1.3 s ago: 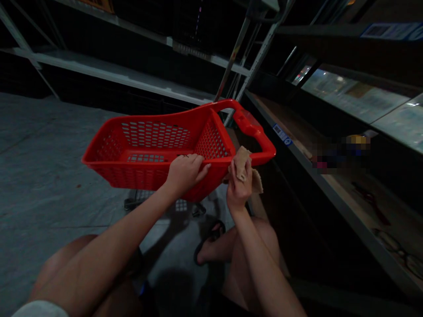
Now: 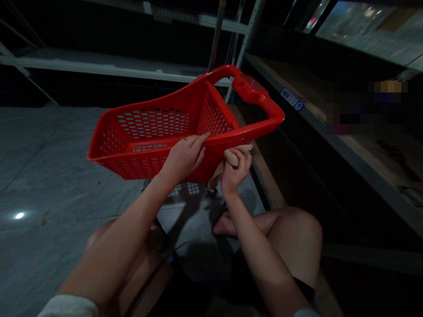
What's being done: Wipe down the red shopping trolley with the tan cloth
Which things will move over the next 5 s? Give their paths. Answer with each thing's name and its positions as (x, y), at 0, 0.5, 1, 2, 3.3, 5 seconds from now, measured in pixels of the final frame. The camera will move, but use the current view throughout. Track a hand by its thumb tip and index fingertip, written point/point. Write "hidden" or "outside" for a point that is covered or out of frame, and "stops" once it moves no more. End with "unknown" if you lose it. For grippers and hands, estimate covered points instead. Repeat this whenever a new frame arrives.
red shopping trolley: (180, 135) (183, 132) (183, 128) (184, 131) (186, 130) (188, 127)
tan cloth: (228, 162) (224, 157) (190, 152) (236, 143) (217, 159) (199, 169)
left hand: (204, 149)/(209, 134) (175, 147)/(171, 144) (175, 147)/(176, 140) (174, 154)/(181, 145) (177, 156)/(185, 143) (171, 155)/(170, 154)
right hand: (230, 159)/(229, 153) (231, 149)/(238, 144) (190, 147)/(184, 146) (231, 144)/(231, 142) (220, 160)/(220, 153) (202, 164)/(202, 161)

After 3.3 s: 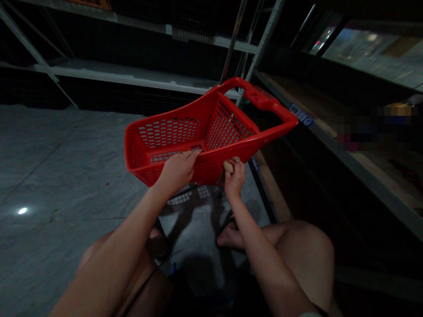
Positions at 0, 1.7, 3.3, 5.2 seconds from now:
tan cloth: (228, 167) (209, 177) (239, 148) hidden
left hand: (192, 163)/(200, 150) (187, 161)/(184, 160) (194, 165)/(197, 156) (182, 173)/(185, 172)
right hand: (231, 169)/(231, 162) (213, 172)/(213, 169) (233, 153)/(237, 150) unknown

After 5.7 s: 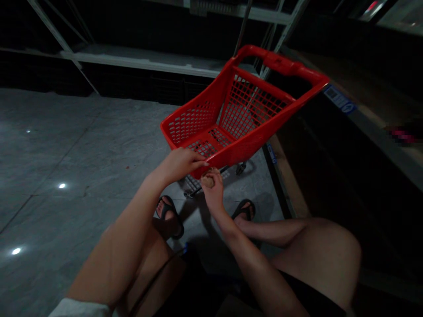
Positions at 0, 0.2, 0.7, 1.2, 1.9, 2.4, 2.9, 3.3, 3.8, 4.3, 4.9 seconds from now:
red shopping trolley: (228, 119) (231, 118) (238, 119) (239, 116) (256, 120) (258, 117) (259, 118) (260, 122) (261, 120) stops
tan cloth: (209, 180) (235, 166) (236, 174) (216, 182) (254, 184) (247, 177) (229, 182) (218, 186) (229, 184) (257, 187) (265, 188)
left hand: (206, 163)/(205, 168) (217, 165)/(219, 167) (205, 162)/(205, 158) (208, 165)/(206, 164) (226, 166)/(223, 164) (231, 166)/(230, 164) (233, 167)/(235, 169) (233, 165)/(240, 166) (233, 162)/(237, 162) (231, 159)/(235, 159) (245, 172)/(245, 168)
right hand: (203, 181)/(206, 177) (223, 173)/(226, 171) (224, 178)/(228, 176) (211, 186)/(211, 185) (241, 187)/(243, 186) (237, 181)/(238, 179) (223, 184)/(222, 184) (215, 188)/(212, 185) (230, 186)/(231, 184) (257, 190)/(259, 187) (264, 190)/(267, 186)

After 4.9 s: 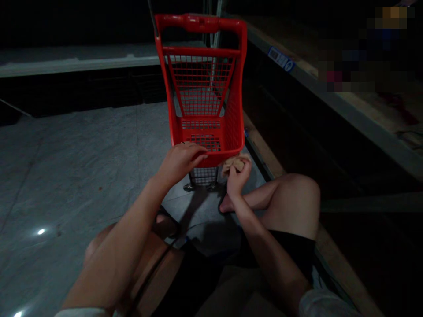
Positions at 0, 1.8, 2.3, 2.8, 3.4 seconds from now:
red shopping trolley: (205, 99) (203, 140) (202, 145) (203, 148) (201, 150)
tan cloth: (234, 165) hidden (222, 218) (242, 221) (247, 221)
left hand: (205, 157)/(206, 152) (218, 218)/(208, 216) (215, 219)/(209, 219) (231, 233)/(219, 232) (230, 246)/(207, 231)

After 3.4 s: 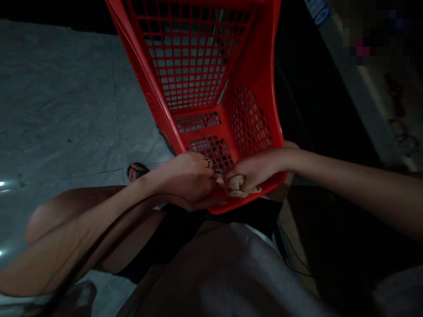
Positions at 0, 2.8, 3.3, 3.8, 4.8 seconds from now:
tan cloth: (238, 185) (216, 191) hidden hidden (218, 152)
left hand: (224, 203)/(200, 190) (192, 215)/(187, 211) (195, 217)/(188, 213) (202, 195)/(193, 191) (217, 162)/(219, 155)
right hand: (244, 191)/(233, 195) (226, 197)/(210, 205) unknown

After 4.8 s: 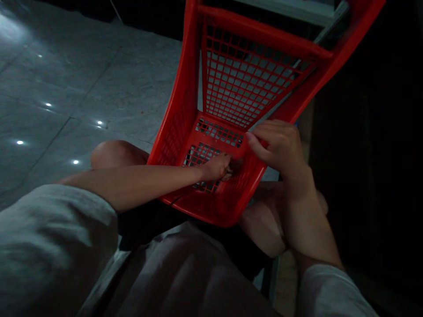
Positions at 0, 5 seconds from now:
red shopping trolley: (225, 119) (242, 123)
tan cloth: (231, 168) (259, 136)
left hand: (225, 176)/(231, 171) (271, 122)/(268, 123)
right hand: (244, 133)/(250, 145) (326, 111)/(307, 125)

